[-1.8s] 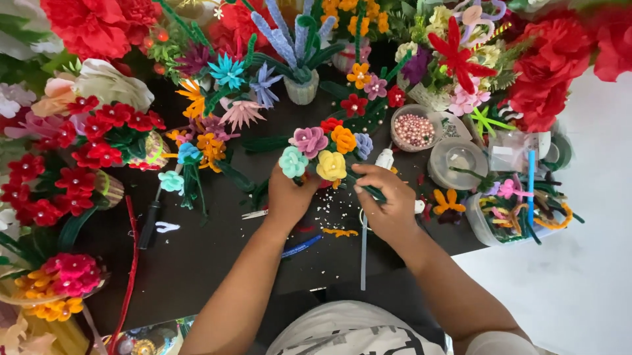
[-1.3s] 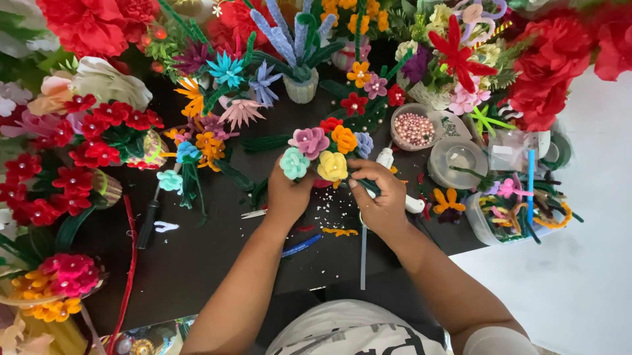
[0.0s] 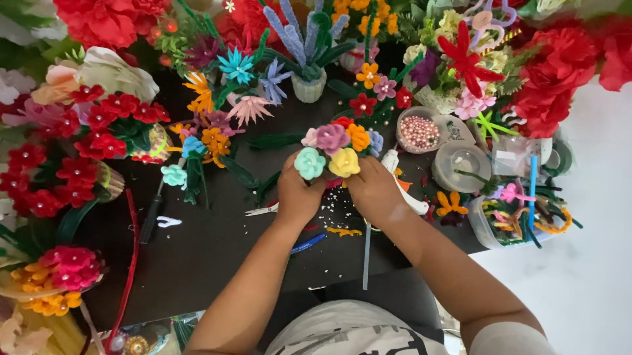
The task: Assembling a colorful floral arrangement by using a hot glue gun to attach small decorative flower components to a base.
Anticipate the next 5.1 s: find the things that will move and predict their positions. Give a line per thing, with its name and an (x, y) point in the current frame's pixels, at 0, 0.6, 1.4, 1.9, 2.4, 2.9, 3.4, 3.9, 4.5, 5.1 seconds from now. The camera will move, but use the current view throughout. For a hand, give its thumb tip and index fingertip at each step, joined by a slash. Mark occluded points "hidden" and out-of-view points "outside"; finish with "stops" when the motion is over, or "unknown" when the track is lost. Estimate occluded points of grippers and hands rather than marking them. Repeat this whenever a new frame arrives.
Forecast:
dark green pipe-cleaner leaf: hidden hidden hidden (366, 183) (368, 177) (366, 174) hidden hidden hidden (358, 172)
small pot of multicolored pipe-cleaner flowers: (335, 153) (330, 153) (334, 152) (339, 154) (346, 146) (342, 152) (338, 154) (342, 155) (343, 150) (341, 146)
left hand: (320, 174)/(310, 149) (323, 171)/(310, 150) (321, 169)/(311, 151) (322, 175)/(311, 152) (334, 168)/(317, 149) (340, 162)/(320, 147) (339, 161)/(324, 148) (343, 161)/(330, 152) (344, 157)/(326, 153) (335, 162)/(322, 142)
right hand: (346, 174)/(351, 178) (340, 175)/(343, 181) (332, 178)/(330, 179) (356, 182)/(351, 176) (357, 175)/(356, 166) (358, 169)/(357, 164) (348, 175)/(354, 177) (343, 178)/(345, 173) (347, 177)/(351, 178) (363, 190)/(362, 164)

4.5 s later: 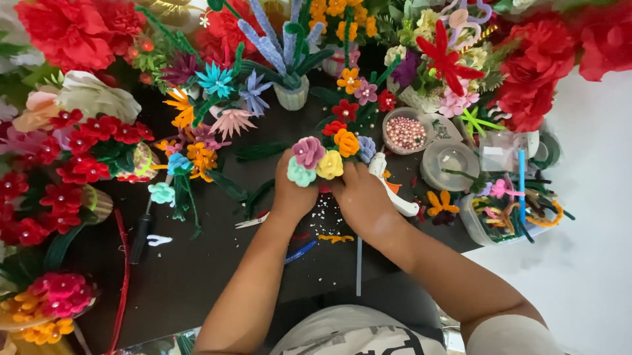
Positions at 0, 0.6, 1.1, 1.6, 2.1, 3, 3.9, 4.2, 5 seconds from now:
dark green pipe-cleaner leaf: hidden (348, 181) (352, 175) (369, 176) (398, 178) (371, 182) (370, 199) (357, 207) (357, 207)
left hand: (328, 164)/(310, 161) (321, 168)/(307, 149) (320, 176)/(307, 156) (320, 175)/(308, 162) (311, 185)/(282, 164) (323, 188)/(327, 181) (323, 192)/(333, 181) (316, 195)/(328, 183) (292, 188)/(300, 172)
right hand: (334, 183)/(338, 183) (350, 195)/(347, 169) (339, 183)/(333, 177) (336, 185)/(330, 178) (359, 188)/(356, 180) (352, 197)/(354, 189) (339, 214)/(337, 191) (357, 193)/(362, 177) (351, 191)/(351, 164)

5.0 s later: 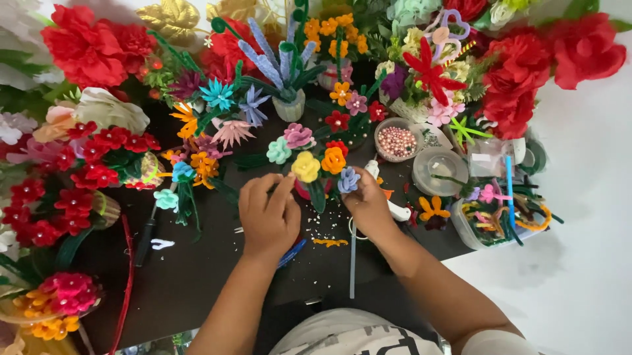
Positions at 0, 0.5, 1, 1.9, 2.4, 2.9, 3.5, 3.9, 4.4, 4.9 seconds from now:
dark green pipe-cleaner leaf: (317, 195) (317, 195) (275, 204) (265, 191) (260, 192) (266, 201) (285, 167) (285, 163) (282, 166) (296, 174)
small pot of multicolored pipe-cleaner flowers: (312, 165) (311, 166) (308, 179) (305, 182) (303, 182) (303, 185) (313, 198) (308, 208) (311, 211) (317, 217)
left hand: (287, 192)/(293, 177) (303, 177)/(285, 159) (255, 199)/(253, 185) (261, 174)/(277, 200) (247, 169)/(267, 198) (273, 208)/(267, 194) (294, 197)/(298, 188) (300, 208)/(302, 202) (299, 197)/(297, 209) (303, 203)/(304, 207)
right hand: (346, 197)/(345, 171) (340, 192)/(341, 159) (328, 213)/(328, 190) (306, 211)/(311, 170) (308, 215)/(307, 175) (308, 215)/(313, 177) (306, 231)/(314, 190) (330, 221)/(327, 213) (294, 158)/(285, 155) (296, 162)/(291, 160)

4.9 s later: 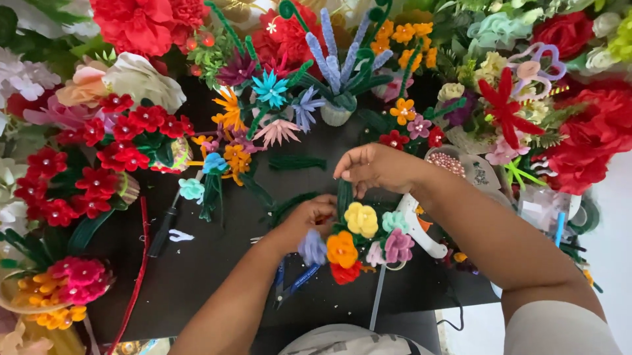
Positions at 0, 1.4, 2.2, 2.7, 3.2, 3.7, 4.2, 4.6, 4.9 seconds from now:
small pot of multicolored pipe-cleaner flowers: (355, 242) (358, 237) (353, 231) (357, 231) (355, 228) (369, 228) (366, 227) (367, 229) (360, 233)
left hand: (343, 224)/(342, 228) (355, 261)/(347, 219) (336, 233)/(339, 199) (341, 222)/(342, 200) (341, 224)/(346, 197) (374, 224)/(358, 219) (363, 221)/(353, 213) (366, 225)/(357, 214) (350, 229)/(343, 197)
right hand: (342, 178)/(337, 175) (391, 260)/(384, 225) (382, 203)/(359, 200) (379, 216)/(368, 216) (372, 185)/(367, 193) (377, 192)/(367, 198) (388, 193)/(368, 188) (366, 216)/(351, 205) (370, 234)/(356, 222)

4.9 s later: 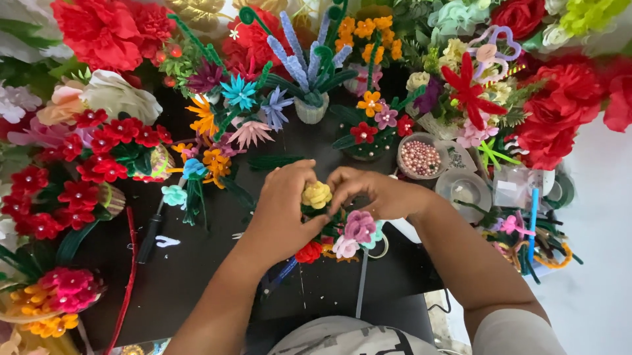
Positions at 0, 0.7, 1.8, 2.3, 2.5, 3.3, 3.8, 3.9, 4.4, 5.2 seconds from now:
small pot of multicolored pipe-cleaner flowers: (334, 222) (332, 211) (331, 218) (335, 220) (338, 222) (334, 214) (330, 218) (333, 216) (325, 215) (319, 212)
left hand: (324, 219)/(314, 188) (312, 217)/(313, 202) (332, 248)/(321, 199) (335, 246)/(339, 178) (330, 245)/(347, 176) (288, 245)/(278, 217) (310, 255)/(279, 220) (311, 259)/(279, 223) (287, 239)/(280, 214) (309, 239)/(307, 219)
right hand: (343, 223)/(329, 212) (339, 191)/(338, 193) (348, 214)/(345, 208) (347, 218)/(342, 211) (342, 223)/(337, 214) (402, 183)/(401, 175) (349, 240)/(350, 230) (357, 232)/(355, 223) (363, 216)/(354, 202) (358, 231)/(350, 222)

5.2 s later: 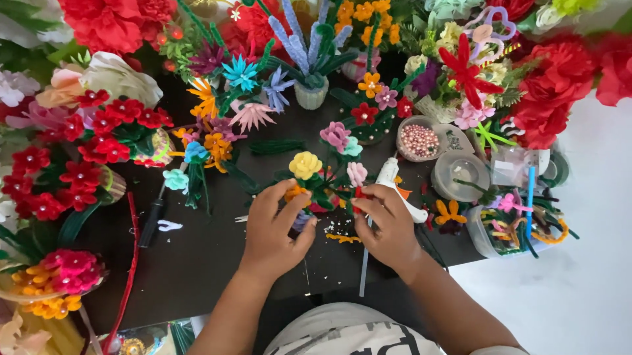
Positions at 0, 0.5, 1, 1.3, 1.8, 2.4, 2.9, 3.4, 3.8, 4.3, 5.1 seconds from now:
small pot of multicolored pipe-cleaner flowers: (324, 181) (328, 181) (331, 182) (328, 181) (330, 174) (343, 171) (347, 175) (337, 178) (337, 177) (338, 181) (333, 182)
left hand: (311, 217)/(310, 197) (323, 220)/(316, 204) (316, 226)/(316, 192) (319, 219)/(330, 181) (314, 214)/(321, 188) (324, 189)/(342, 183) (324, 187)/(343, 173) (316, 183)/(330, 150) (310, 184)/(325, 154) (317, 194)/(329, 160) (321, 220)/(311, 197)
right hand: (359, 209)/(352, 199) (333, 213)/(332, 201) (332, 203)/(325, 194) (326, 215)/(332, 201) (352, 178)/(353, 158) (347, 227)/(347, 225) (323, 199)/(318, 199) (316, 209)/(313, 202) (333, 202)/(335, 205) (329, 211)/(333, 201) (352, 193)/(345, 188)

